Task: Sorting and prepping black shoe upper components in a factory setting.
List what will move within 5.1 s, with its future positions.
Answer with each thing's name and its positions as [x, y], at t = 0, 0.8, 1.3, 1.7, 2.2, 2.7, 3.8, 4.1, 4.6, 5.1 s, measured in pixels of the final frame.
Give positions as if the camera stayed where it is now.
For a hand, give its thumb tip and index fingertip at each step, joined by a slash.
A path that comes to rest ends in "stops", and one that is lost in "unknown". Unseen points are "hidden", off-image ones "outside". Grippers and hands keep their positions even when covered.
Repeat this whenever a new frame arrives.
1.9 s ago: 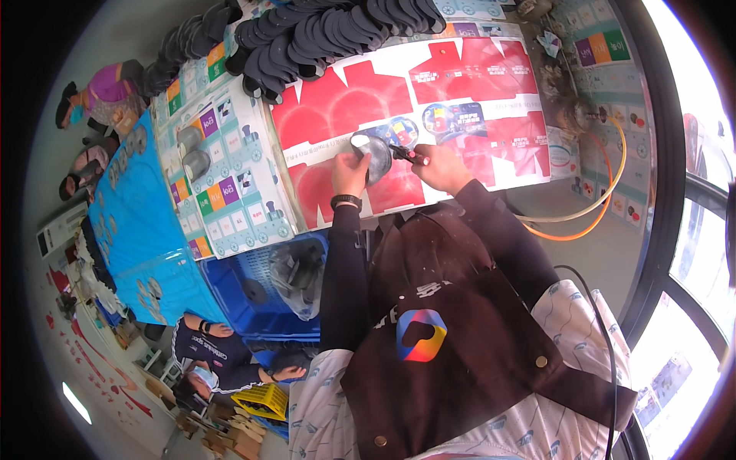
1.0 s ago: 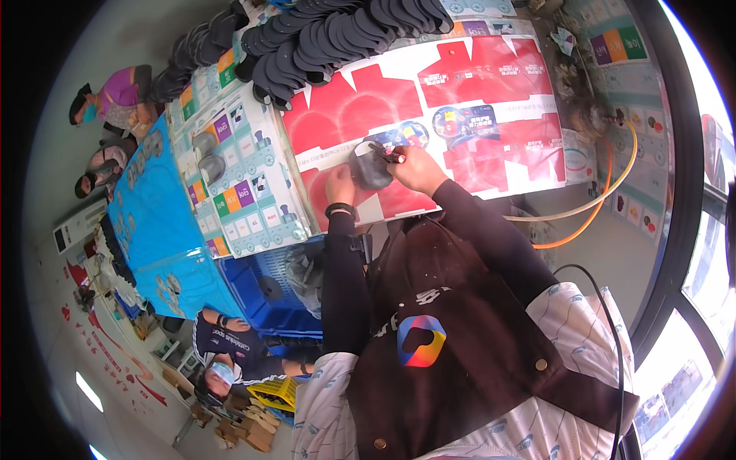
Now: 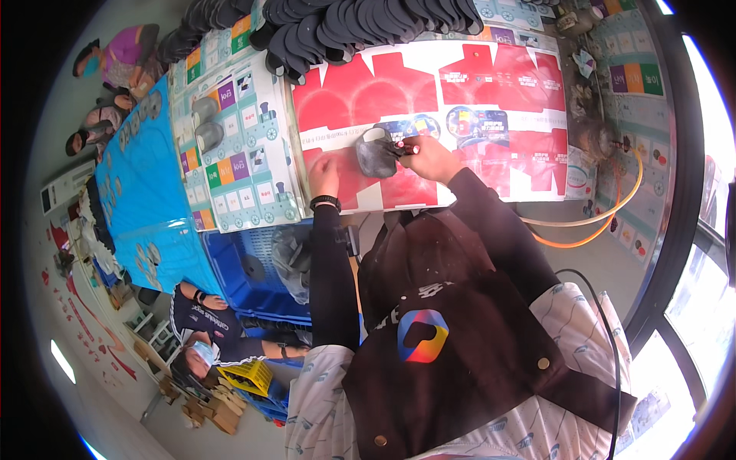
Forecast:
gray-black shoe upper piece with white tab: [376, 154] [320, 152] [223, 163] [218, 158] stops
black glue spray gun: [403, 148] [456, 127] [444, 127] [430, 124] [407, 191] [396, 251] [434, 211] [427, 204] [399, 205] [420, 228]
left hand: [334, 157]/[335, 156] [310, 163]/[311, 164] [225, 171]/[224, 173] [256, 213]/[262, 203] [333, 393]/[351, 383] [312, 354]/[316, 354] [325, 344]/[333, 343] [357, 351]/[361, 349] [336, 434]/[332, 434] [324, 362]/[323, 372]
right hand: [404, 162]/[404, 158] [461, 139]/[452, 136] [455, 139]/[446, 133] [445, 136]/[435, 137] [421, 201]/[408, 193] [406, 261]/[395, 246] [451, 220]/[441, 213] [435, 210]/[427, 206] [421, 219]/[404, 203] [432, 240]/[417, 223]

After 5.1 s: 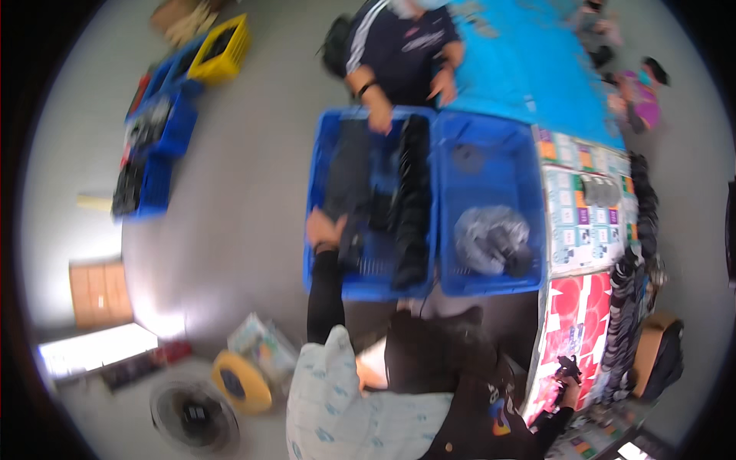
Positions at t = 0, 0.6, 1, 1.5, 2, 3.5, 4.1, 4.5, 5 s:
black glue spray gun: [568, 370] [570, 403] [575, 391] [600, 396] [584, 418] [588, 386] [588, 345] [588, 343] [583, 351]
black shoe upper piece with white tab: hidden [373, 219] [507, 309] [599, 373] [574, 395] [545, 319] [563, 318] [562, 322] [565, 324]
left hand: [347, 218]/[320, 208] [374, 222]/[365, 207] [546, 322]/[544, 307] [600, 374]/[599, 363] [581, 401]/[585, 393] [550, 310]/[546, 305] [566, 311]/[561, 307] [566, 310]/[561, 306] [569, 314]/[566, 310]
right hand: [564, 379]/[566, 367] [565, 405]/[569, 394] [572, 389]/[569, 386] [597, 393]/[595, 393] [576, 419]/[576, 415] [584, 390]/[584, 384] [587, 352]/[586, 346] [588, 347]/[585, 346] [582, 358]/[580, 356]

